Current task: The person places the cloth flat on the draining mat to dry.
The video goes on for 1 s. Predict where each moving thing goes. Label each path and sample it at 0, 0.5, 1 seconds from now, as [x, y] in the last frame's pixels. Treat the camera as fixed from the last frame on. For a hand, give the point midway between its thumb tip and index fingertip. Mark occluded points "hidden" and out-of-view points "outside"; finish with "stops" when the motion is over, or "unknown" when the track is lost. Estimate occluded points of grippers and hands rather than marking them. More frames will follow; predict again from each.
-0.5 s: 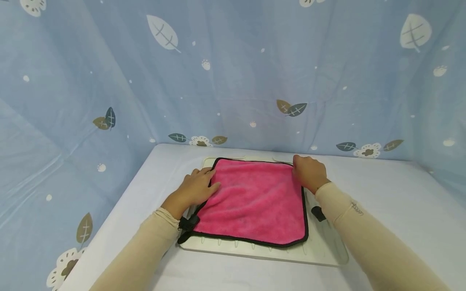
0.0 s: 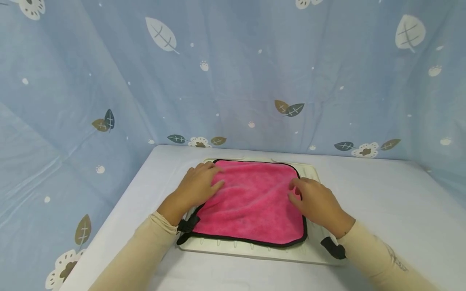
left hand: [221, 178] [230, 222] [222, 243]
right hand: [289, 196] [285, 238] [286, 245]

